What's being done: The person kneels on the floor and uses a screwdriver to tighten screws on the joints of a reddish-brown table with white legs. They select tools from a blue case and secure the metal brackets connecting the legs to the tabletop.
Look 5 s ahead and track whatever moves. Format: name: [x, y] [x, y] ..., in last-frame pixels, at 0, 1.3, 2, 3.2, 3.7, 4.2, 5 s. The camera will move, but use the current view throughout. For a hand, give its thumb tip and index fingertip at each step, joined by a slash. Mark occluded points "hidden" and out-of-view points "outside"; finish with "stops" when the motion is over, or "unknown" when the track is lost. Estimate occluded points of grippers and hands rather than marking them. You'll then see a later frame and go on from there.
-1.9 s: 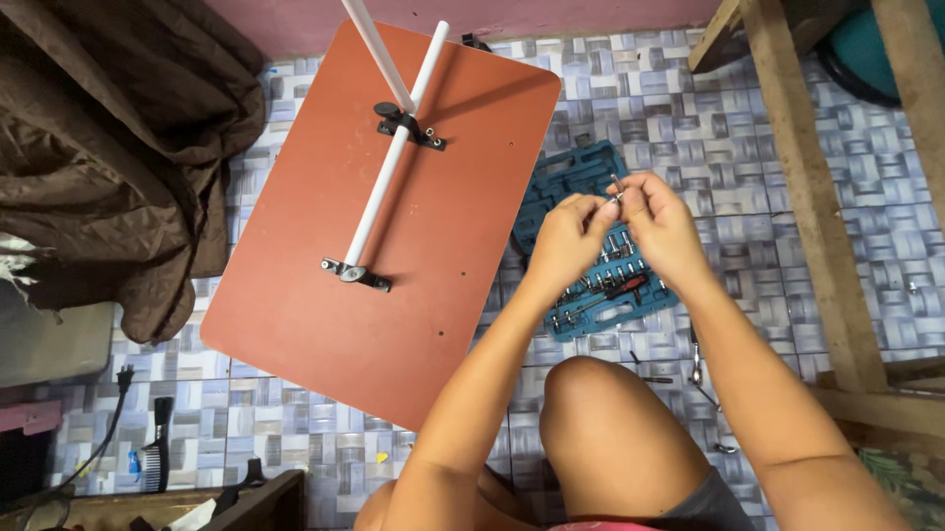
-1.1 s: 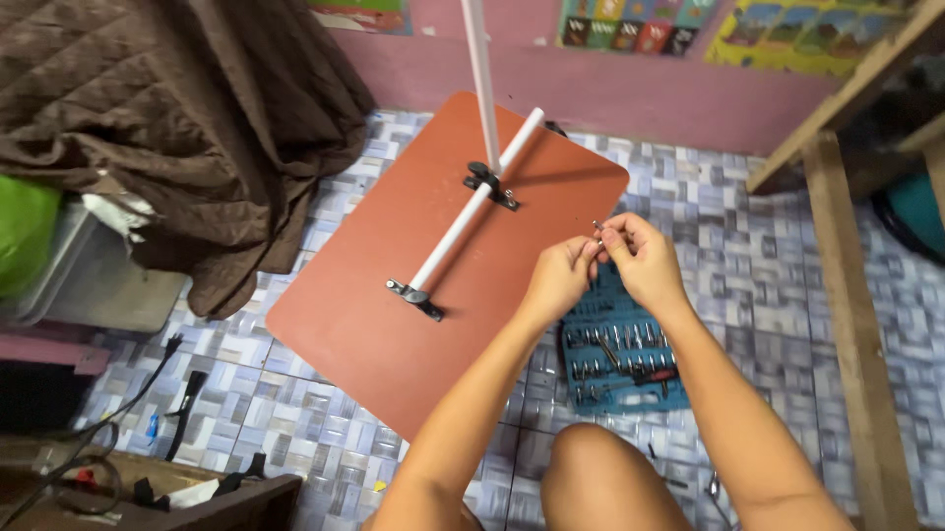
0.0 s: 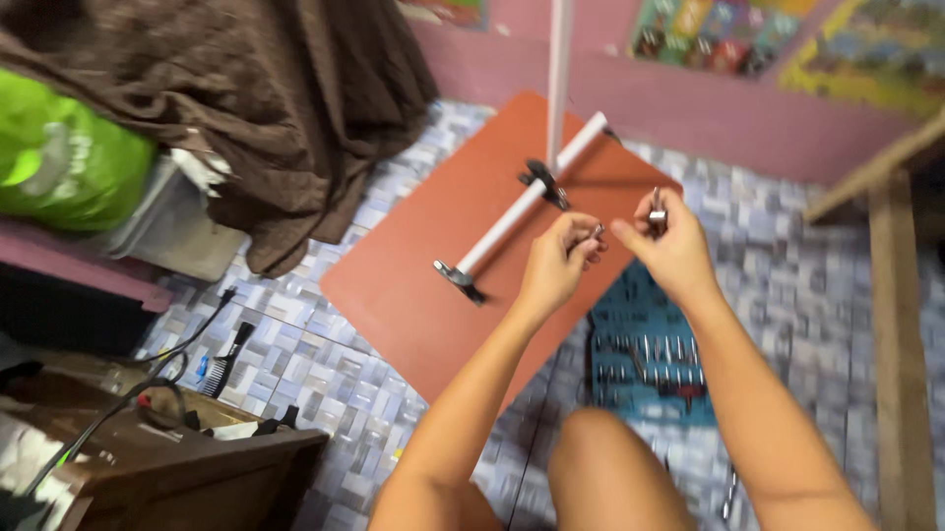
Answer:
metal socket wrench with thin bar handle: [657, 214] [661, 355] [621, 355] [634, 354] [652, 323] [581, 167] [556, 168]
left hand: [594, 241]/[597, 231] [552, 256]/[544, 230] [553, 254]/[546, 231] [557, 254]/[550, 231] [555, 253]/[547, 230] [566, 180]/[559, 173] [565, 179]/[562, 172]
right hand: [616, 225]/[635, 214] [647, 353]/[653, 360] [614, 358]/[625, 358] [618, 356]/[628, 362] [628, 316]/[640, 316] [591, 176]/[590, 168] [571, 168]/[567, 160]

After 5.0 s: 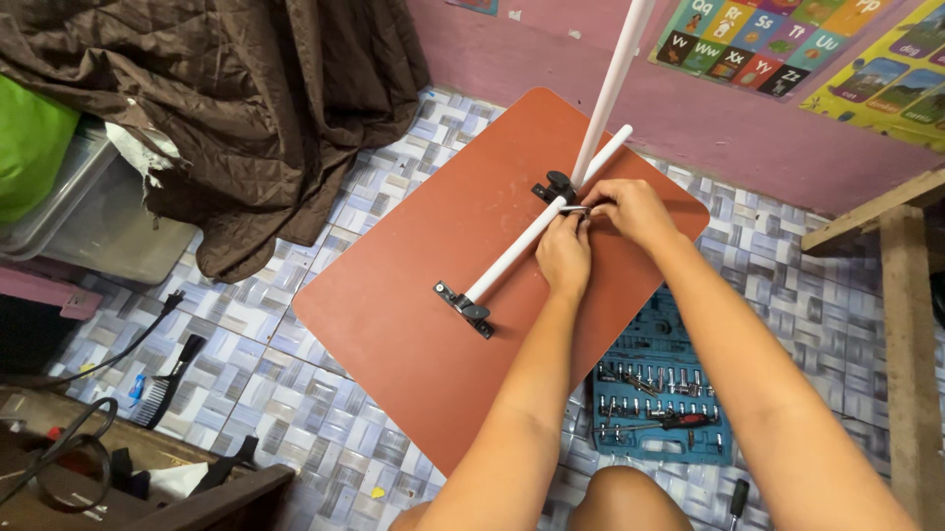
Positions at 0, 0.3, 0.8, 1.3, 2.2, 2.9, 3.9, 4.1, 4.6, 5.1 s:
metal socket wrench with thin bar handle: [577, 209] [576, 205] [641, 195] [632, 207] [597, 212] [604, 209] [598, 205] [593, 208] [597, 212] [605, 233]
left hand: [586, 222]/[582, 213] [585, 220]/[582, 211] [592, 222]/[584, 214] [591, 218]/[585, 209] [591, 217]/[588, 208] [591, 219]/[590, 208] [589, 217]/[587, 208] [585, 218]/[585, 207] [578, 239]/[581, 220] [580, 234]/[583, 219]
right hand: [595, 211]/[590, 201] [595, 215]/[592, 205] [645, 208]/[643, 201] [636, 212]/[651, 217] [605, 210]/[608, 221] [607, 204]/[616, 218] [602, 201]/[605, 214] [601, 203]/[610, 223] [602, 198]/[590, 214] [609, 213]/[597, 213]

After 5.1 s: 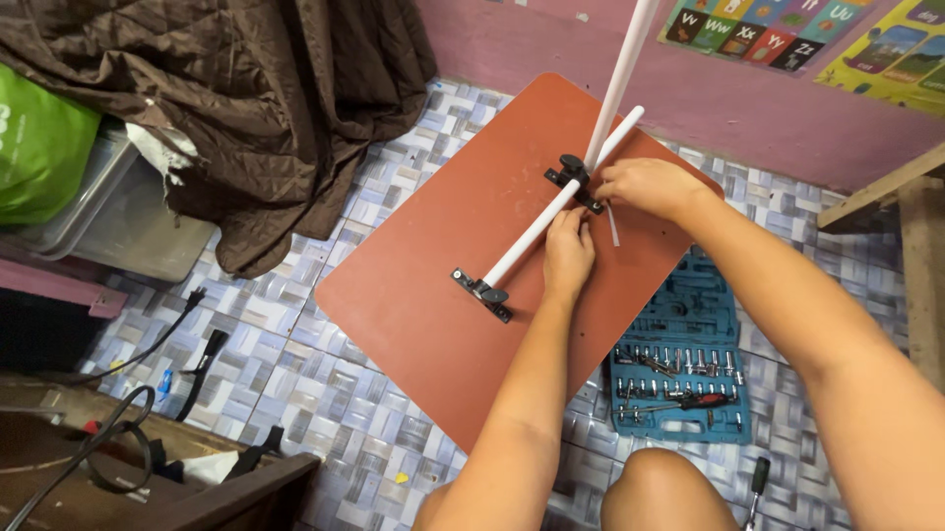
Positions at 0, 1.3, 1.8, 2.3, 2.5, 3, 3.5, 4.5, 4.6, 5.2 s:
metal socket wrench with thin bar handle: [611, 221] [563, 199] [581, 179] [603, 213] [609, 215] [600, 227] [574, 177] [599, 251] [597, 250] [616, 179]
right hand: [615, 201]/[603, 202] [598, 192]/[599, 191] [600, 188]/[596, 180] [606, 195]/[597, 199] [604, 195]/[594, 201] [608, 203]/[602, 206] [594, 195]/[604, 190] [605, 225]/[598, 222] [601, 227]/[600, 225] [620, 184]/[619, 176]

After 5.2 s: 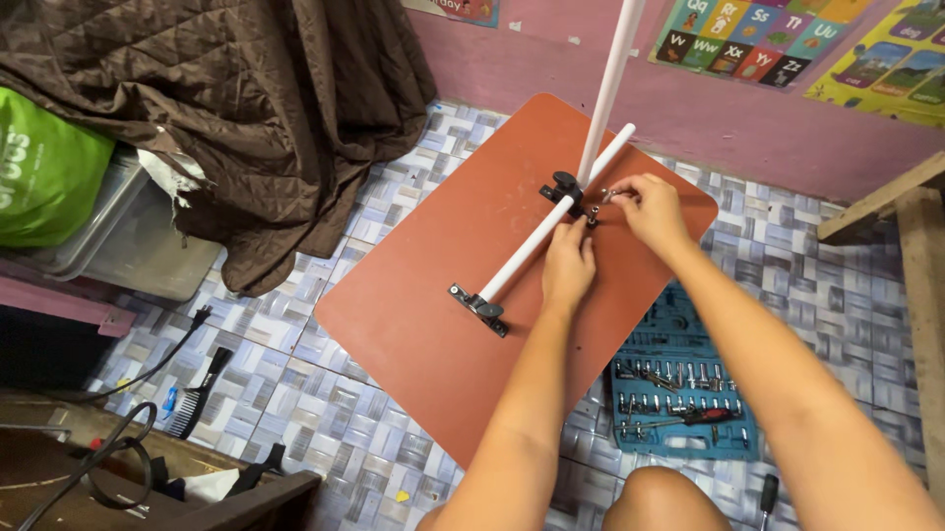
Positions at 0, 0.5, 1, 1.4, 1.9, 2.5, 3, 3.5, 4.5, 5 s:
metal socket wrench with thin bar handle: [613, 195] [597, 204] [608, 237] [589, 232] [588, 228] [581, 209] [576, 198] [576, 205] [611, 227] [607, 231]
left hand: [587, 240]/[584, 220] [592, 241]/[589, 216] [582, 239]/[580, 217] [577, 253]/[568, 220] [583, 251]/[580, 246] [554, 201]/[556, 202] [552, 197]/[553, 195] [547, 218]/[548, 209] [632, 252]/[619, 242] [627, 254]/[615, 247]
right hand: [617, 199]/[616, 191] [603, 206]/[603, 198] [597, 209]/[599, 234] [591, 202]/[575, 223] [601, 212]/[612, 206] [611, 219]/[610, 215] [604, 212]/[607, 212] [599, 208]/[601, 202] [615, 208]/[591, 198] [609, 208]/[589, 208]

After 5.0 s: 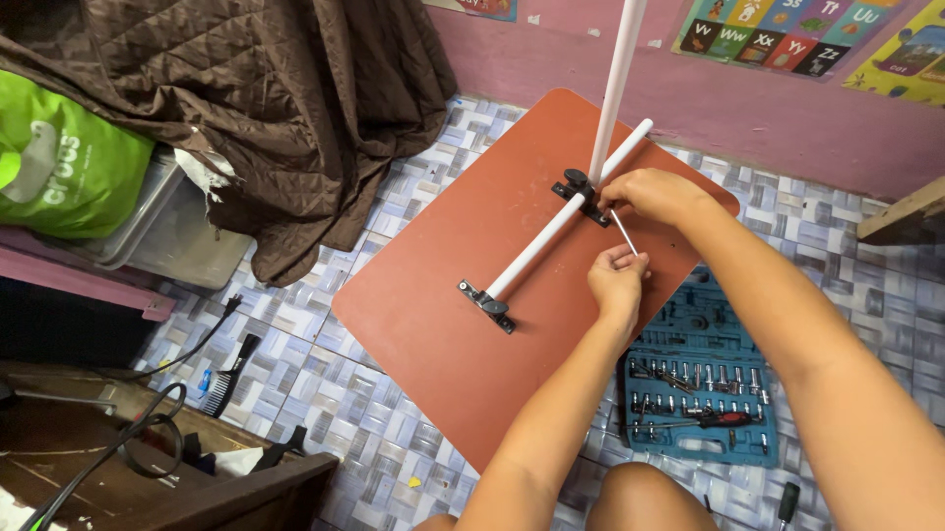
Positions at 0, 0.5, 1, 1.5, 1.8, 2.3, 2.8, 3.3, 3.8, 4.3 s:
metal socket wrench with thin bar handle: [622, 230] [588, 206] [582, 197] [590, 208] [588, 217] [634, 226] [635, 225] [622, 234] [588, 217] [587, 207]
left hand: [642, 254]/[631, 246] [559, 222]/[563, 216] [557, 185]/[559, 186] [558, 215]/[559, 205] [578, 227]/[576, 221] [658, 251]/[649, 243] [660, 247]/[651, 241] [638, 255]/[635, 249] [562, 245]/[568, 235] [563, 200]/[562, 197]
right hand: [624, 206]/[604, 207] [611, 208]/[619, 205] [613, 216]/[618, 213] [606, 212]/[613, 203] [621, 206]/[608, 199] [626, 208]/[613, 205] [625, 211]/[611, 203] [623, 209]/[606, 205] [612, 214]/[615, 207] [608, 216]/[624, 219]

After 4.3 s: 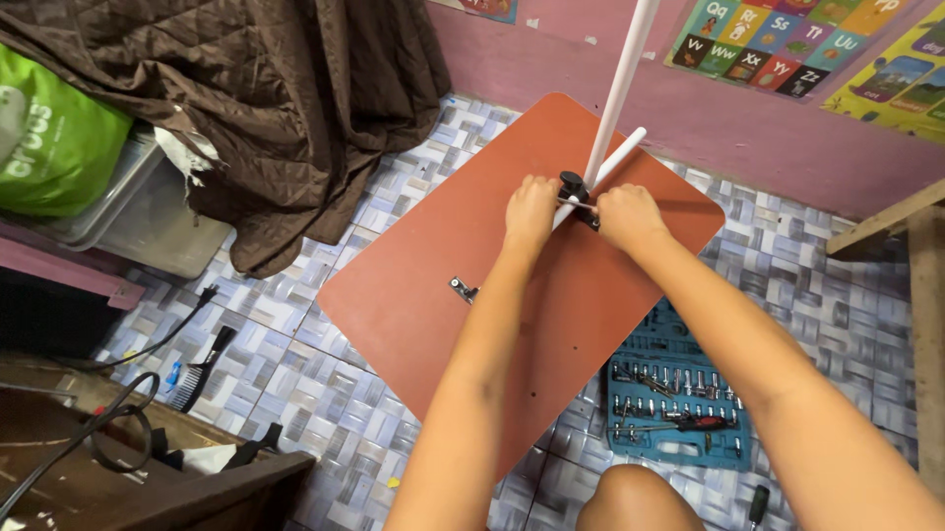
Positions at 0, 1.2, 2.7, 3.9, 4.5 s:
metal socket wrench with thin bar handle: [577, 204] [614, 226] [577, 205] [660, 232] [544, 222]
left hand: [554, 196]/[553, 193] [635, 254]/[621, 248] [549, 209]/[553, 198] [600, 226]/[602, 223] [448, 272]/[452, 255]
right hand: [598, 214]/[613, 217] [606, 214]/[601, 202] [602, 210]/[608, 204] [648, 239]/[643, 241] [549, 219]/[543, 217]

